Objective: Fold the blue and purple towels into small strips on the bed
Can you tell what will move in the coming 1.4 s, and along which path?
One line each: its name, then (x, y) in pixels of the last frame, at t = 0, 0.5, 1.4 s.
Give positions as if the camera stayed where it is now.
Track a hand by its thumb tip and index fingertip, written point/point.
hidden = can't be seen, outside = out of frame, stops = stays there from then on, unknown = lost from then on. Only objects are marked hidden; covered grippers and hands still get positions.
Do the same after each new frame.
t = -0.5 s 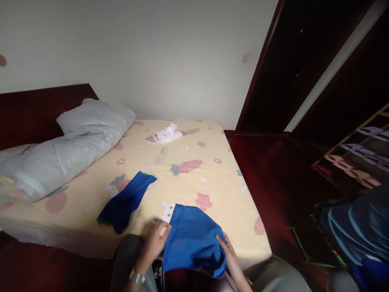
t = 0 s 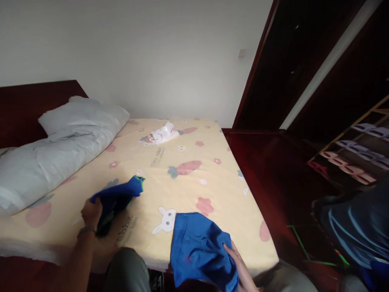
blue towel: (201, 250) (201, 256) outside
blue towel with green trim: (120, 191) (105, 203) (105, 203)
right hand: (225, 244)/(223, 233) (221, 251)/(217, 236) outside

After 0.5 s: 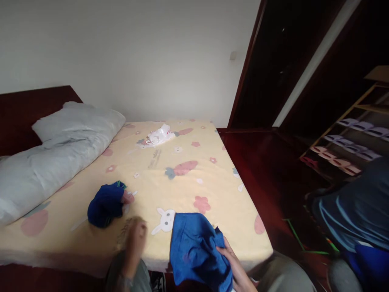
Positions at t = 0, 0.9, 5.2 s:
blue towel: (198, 250) (208, 289) (194, 213)
left hand: (148, 225)/(148, 225) outside (131, 228)/(129, 237)
right hand: (217, 244)/(214, 231) outside/(214, 282) (264, 227)/(264, 232)

